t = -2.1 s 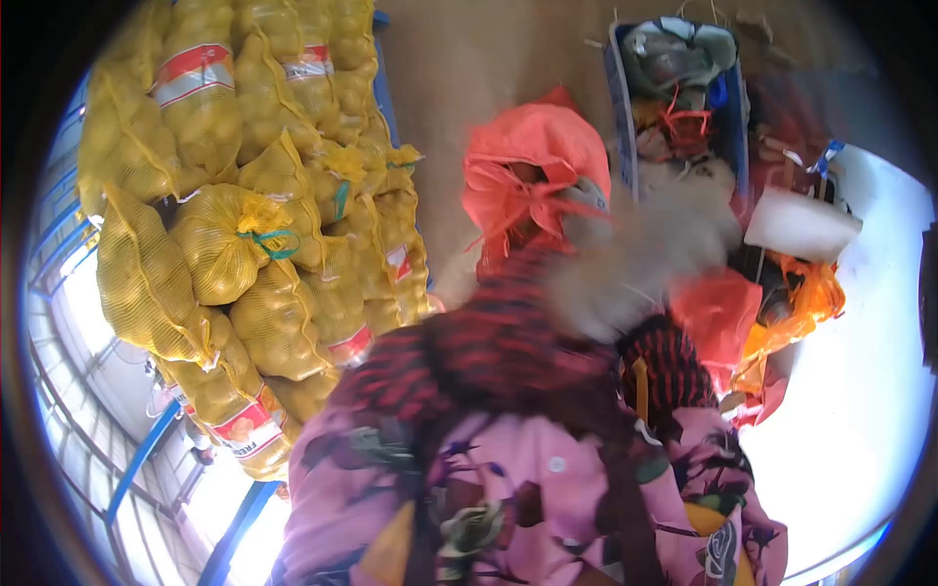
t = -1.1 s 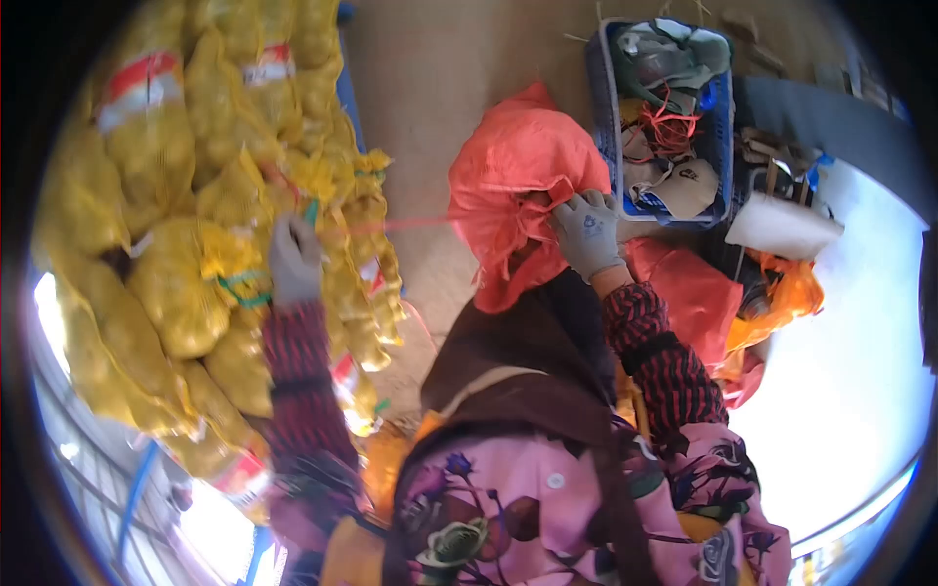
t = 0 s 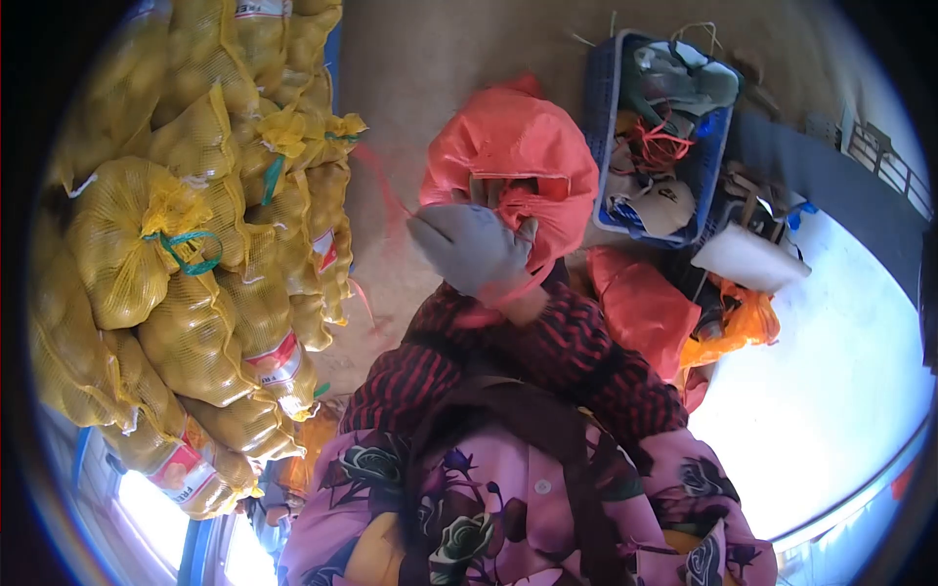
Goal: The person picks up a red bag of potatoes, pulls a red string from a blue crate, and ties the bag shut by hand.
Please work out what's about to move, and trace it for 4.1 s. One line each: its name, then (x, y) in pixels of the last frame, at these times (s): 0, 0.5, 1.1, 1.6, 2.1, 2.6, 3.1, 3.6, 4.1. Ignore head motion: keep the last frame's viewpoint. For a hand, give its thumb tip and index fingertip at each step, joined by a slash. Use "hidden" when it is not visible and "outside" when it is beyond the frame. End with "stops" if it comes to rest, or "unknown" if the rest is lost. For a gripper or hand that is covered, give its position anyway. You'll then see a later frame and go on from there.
red plastic string: (388, 193) (484, 203) (669, 240) (685, 142) (739, 153) (577, 116) (594, 142) (511, 207) (515, 211)
left hand: (531, 223)/(487, 180) (510, 222)/(484, 179) (573, 257)/(574, 244) (639, 232)/(630, 215) (645, 216)/(642, 211) (568, 182)/(583, 184) (531, 208)/(534, 197) (513, 198)/(520, 195) (518, 189)/(518, 187)
right hand: (442, 256)/(448, 209) (540, 203)/(521, 221) (677, 263)/(654, 256) (685, 217)/(666, 206) (746, 194)/(714, 183) (534, 219)/(535, 199) (565, 202)/(564, 178) (512, 209)/(509, 196) (519, 207)/(519, 200)

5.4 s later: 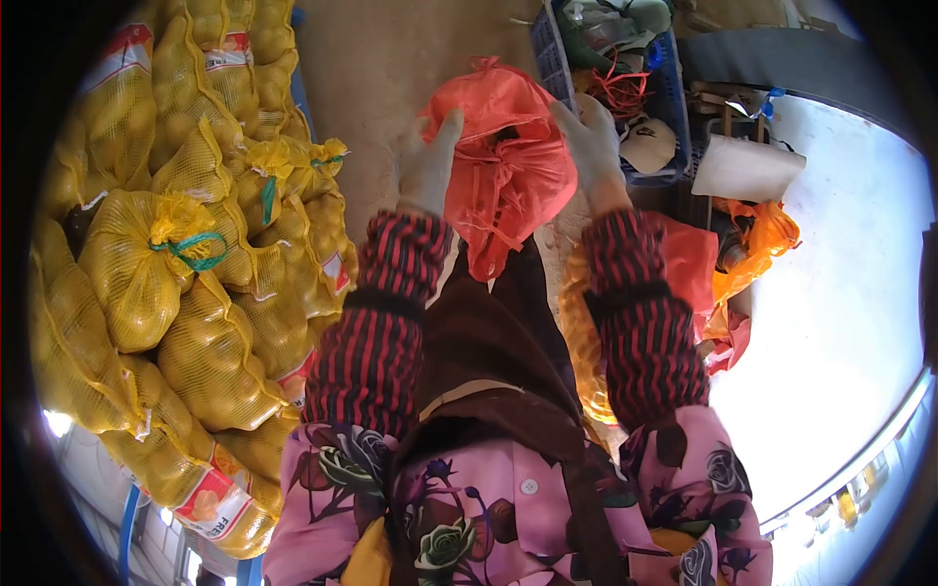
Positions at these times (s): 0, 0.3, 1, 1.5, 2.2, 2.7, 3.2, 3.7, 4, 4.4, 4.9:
red plastic string: (491, 135) (487, 145) (490, 197) (502, 197) (507, 219) (530, 229) (565, 219) (535, 202) (535, 197) (528, 192) (531, 187)
left hand: (457, 123)/(434, 128) (372, 111)/(384, 110) (509, 236)/(510, 239) (512, 230)/(496, 216) (510, 227)/(510, 231) (517, 207)/(520, 206) (511, 210)/(517, 201) (523, 200)/(528, 194) (510, 197)/(519, 190) (516, 199)/(525, 195) (514, 202)/(527, 200)
right hand: (560, 114)/(580, 107) (596, 128)/(600, 113) (540, 160)/(542, 130) (545, 201)/(536, 206) (526, 240)/(531, 240) (559, 228)/(554, 231) (580, 226)/(580, 218) (537, 198)/(541, 193) (537, 193)/(539, 191) (535, 188)/(537, 187) (539, 184)/(541, 183)

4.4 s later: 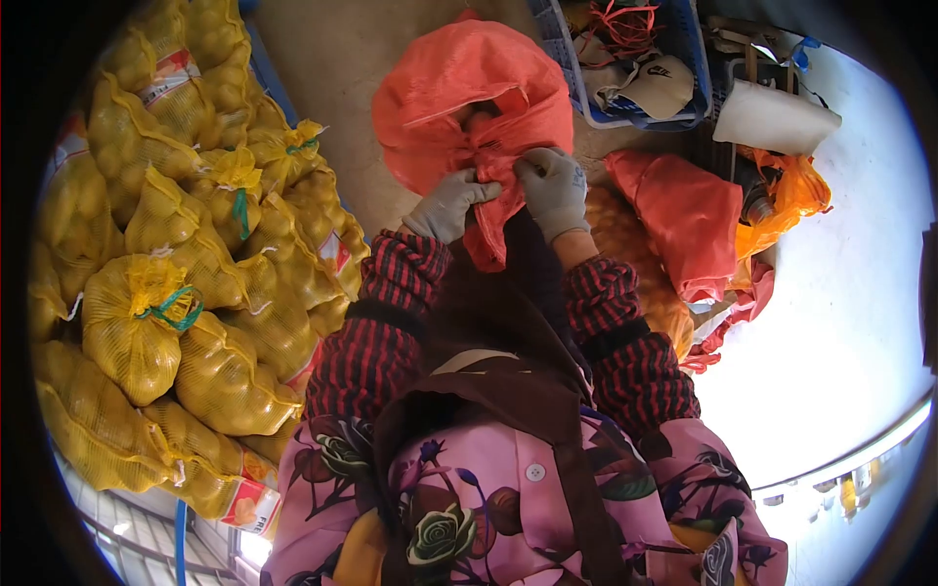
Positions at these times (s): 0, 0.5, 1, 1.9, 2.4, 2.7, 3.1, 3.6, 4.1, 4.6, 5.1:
red plastic string: (514, 164) (517, 158) (516, 155) (556, 190) (664, 241) (708, 232) (686, 165) (516, 164) (514, 188) (499, 184) (489, 181)
left hand: (497, 181)/(509, 172) (496, 182)/(512, 176) (497, 189)/(514, 175) (497, 169)/(509, 179) (486, 169)/(496, 177) (488, 172)/(497, 180) (495, 185)/(504, 184) (496, 188)/(506, 180) (493, 188)/(499, 177) (491, 184)/(495, 171) (483, 180)/(485, 171)
right hand: (521, 162)/(524, 159) (525, 158)/(529, 154) (526, 150)/(530, 146) (551, 228)/(551, 215) (822, 348)/(804, 306) (834, 335)/(830, 245) (791, 206)/(788, 192) (566, 170)/(573, 148) (531, 199)/(532, 192) (511, 184)/(513, 181) (503, 173)/(507, 174)

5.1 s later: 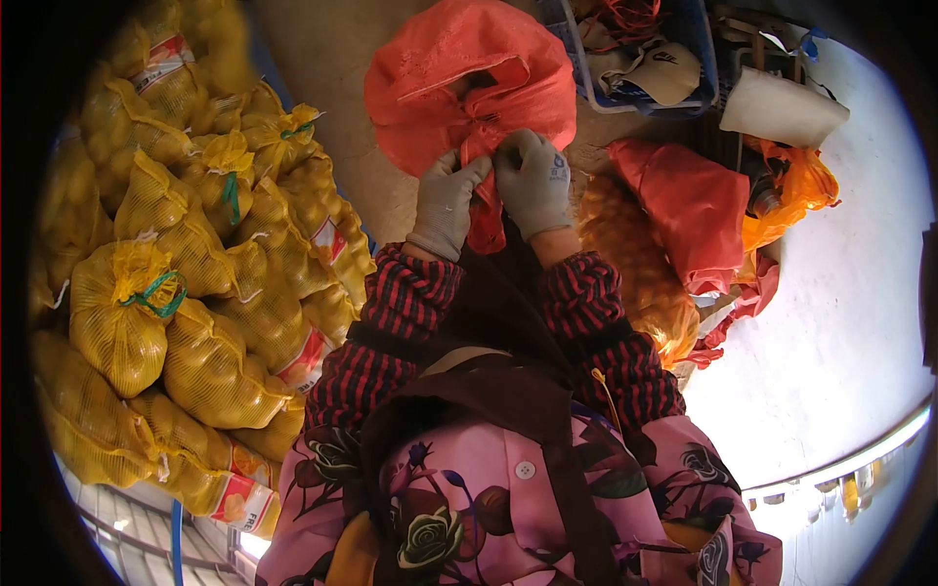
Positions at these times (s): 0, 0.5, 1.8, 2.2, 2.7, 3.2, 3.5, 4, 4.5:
red woven sack of potatoes: (469, 91) (470, 91) (469, 88) (470, 98) (468, 105) (451, 110) (451, 110) (465, 98) (468, 97)
red plastic string: (490, 158) (489, 157) (491, 170) (484, 174) (462, 221) (433, 261) (490, 281) (509, 206) (478, 177)
small pale sack needle: hidden hidden hidden hidden (419, 270) (441, 383) (472, 366) hidden hidden
left hand: (483, 156)/(485, 148) (501, 184)/(498, 181) (475, 179)/(485, 180) (467, 193)/(484, 194) (437, 258)/(459, 259) (399, 329)/(436, 349) (481, 327)/(489, 314) (484, 156)/(444, 144) (459, 181)/(466, 171)
right hand: (504, 149)/(508, 150) (493, 164)/(486, 164) (524, 164)/(521, 155) (527, 166)/(527, 155) (529, 173)/(533, 162) (538, 205)/(547, 178) (493, 225)/(481, 226) (526, 218)/(512, 211) (507, 194)/(499, 177)

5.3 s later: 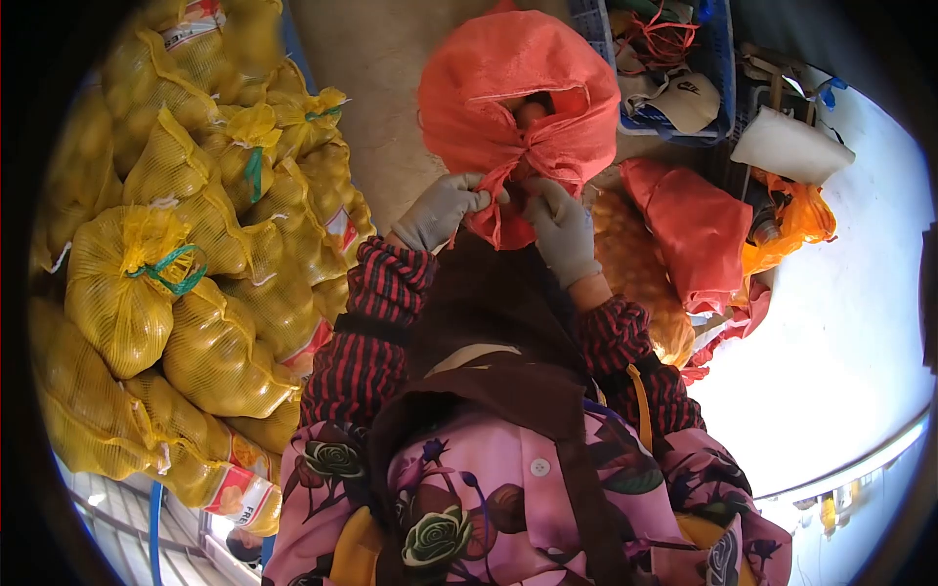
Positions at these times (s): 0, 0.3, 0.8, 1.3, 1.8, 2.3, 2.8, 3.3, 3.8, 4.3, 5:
red woven sack of potatoes: (517, 105) (516, 107) (514, 111) (515, 109) (524, 111) (526, 107) (524, 113) (526, 128) (526, 128) (526, 151) (528, 158)
red plastic string: (497, 205) (498, 193) (495, 194) (486, 185) (500, 193) (506, 191) (520, 228) (545, 396) (538, 234) stops
small pale sack needle: hidden hidden hidden hidden hidden hidden hidden (538, 411) (518, 271) stops
left hand: (494, 195)/(506, 194) (494, 198)/(498, 192) (492, 224)/(485, 191) (482, 196)/(480, 186) (486, 185)/(478, 187) (489, 169)/(482, 178) (461, 197)/(480, 205) (513, 434)/(520, 426) (495, 235)/(487, 225) (497, 219)/(537, 231) (536, 227)/(527, 234)
right hand: (532, 200)/(529, 192) (515, 201)/(516, 192) (500, 202)/(497, 193) (500, 187)/(489, 185) (501, 199)/(503, 201) (509, 192)/(510, 195) (521, 196)/(524, 197) (521, 313)/(514, 292) (565, 249)/(577, 230) (528, 276)/(518, 264) (542, 264)/(542, 251)

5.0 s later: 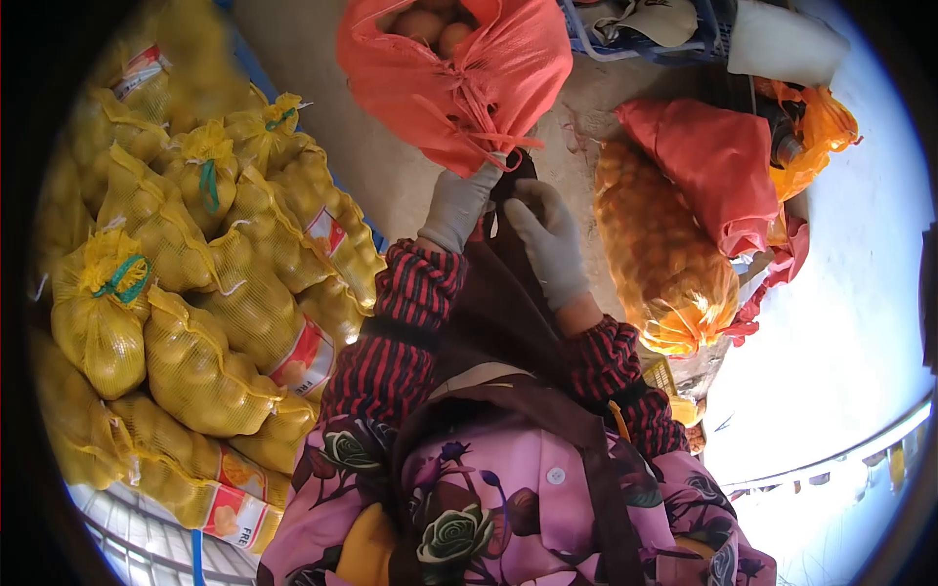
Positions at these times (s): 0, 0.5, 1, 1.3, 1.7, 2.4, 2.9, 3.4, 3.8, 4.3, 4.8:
red woven sack of potatoes: (456, 73) (454, 69) (457, 58) (460, 49) (460, 52) (465, 50) (450, 72) (452, 58) (440, 59) (435, 75) (439, 60)
red plastic string: (491, 144) (490, 142) (501, 139) (505, 134) (497, 137) (546, 152) (439, 199) (411, 161) (457, 140) (483, 165) (447, 134)
small pale sack needle: (494, 224) (494, 224) (504, 207) (511, 194) (511, 194) (511, 194) hidden hidden hidden hidden hidden
left hand: (500, 160)/(496, 175) (512, 256)/(504, 235) (482, 138)/(522, 161) (490, 149)/(507, 157) (480, 150)/(488, 173) (489, 144)/(503, 168) (472, 143)/(511, 139) (501, 166)/(486, 155) (486, 158)/(486, 167) (458, 163)/(486, 153) (479, 163)/(476, 167)
right hand: (516, 203)/(517, 189) (488, 181)/(490, 177) (509, 179)/(482, 187) (549, 147)/(551, 138) (508, 154)/(513, 161) (581, 174)/(574, 176) (458, 237)/(440, 231) (435, 169)/(431, 148) (470, 92)/(478, 114) (461, 224)/(447, 223) (451, 155)/(449, 149)

